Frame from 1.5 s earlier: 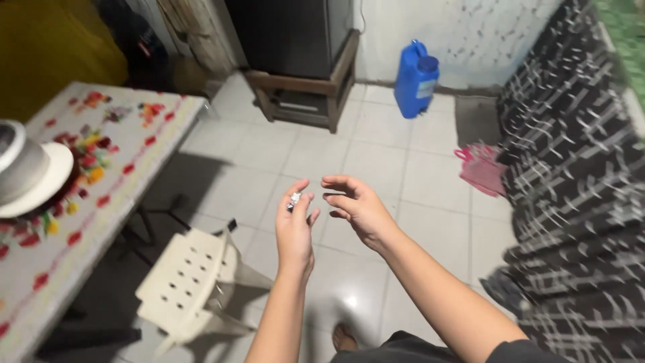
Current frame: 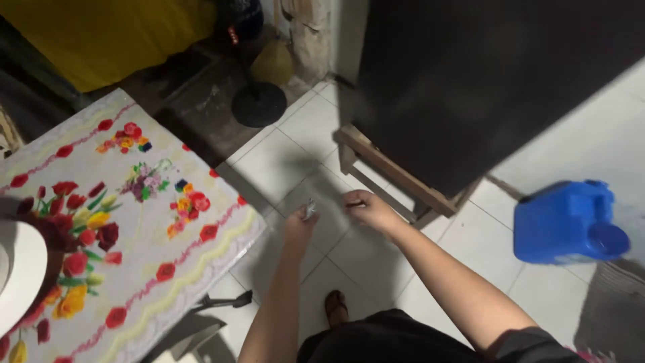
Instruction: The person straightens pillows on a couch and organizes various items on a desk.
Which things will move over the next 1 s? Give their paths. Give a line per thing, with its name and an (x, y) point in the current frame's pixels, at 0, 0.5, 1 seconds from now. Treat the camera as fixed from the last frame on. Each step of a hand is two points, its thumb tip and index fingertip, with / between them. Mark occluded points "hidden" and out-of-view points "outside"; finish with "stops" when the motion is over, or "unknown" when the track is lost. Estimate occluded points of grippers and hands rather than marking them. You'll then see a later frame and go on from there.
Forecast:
small crumpled silver wrapper: (309, 211) (294, 132) hidden
left hand: (314, 217)/(307, 210) (304, 129)/(302, 123) (293, 49)/(293, 39)
right hand: (350, 211)/(344, 198) (332, 127)/(328, 124) (315, 45)/(314, 46)

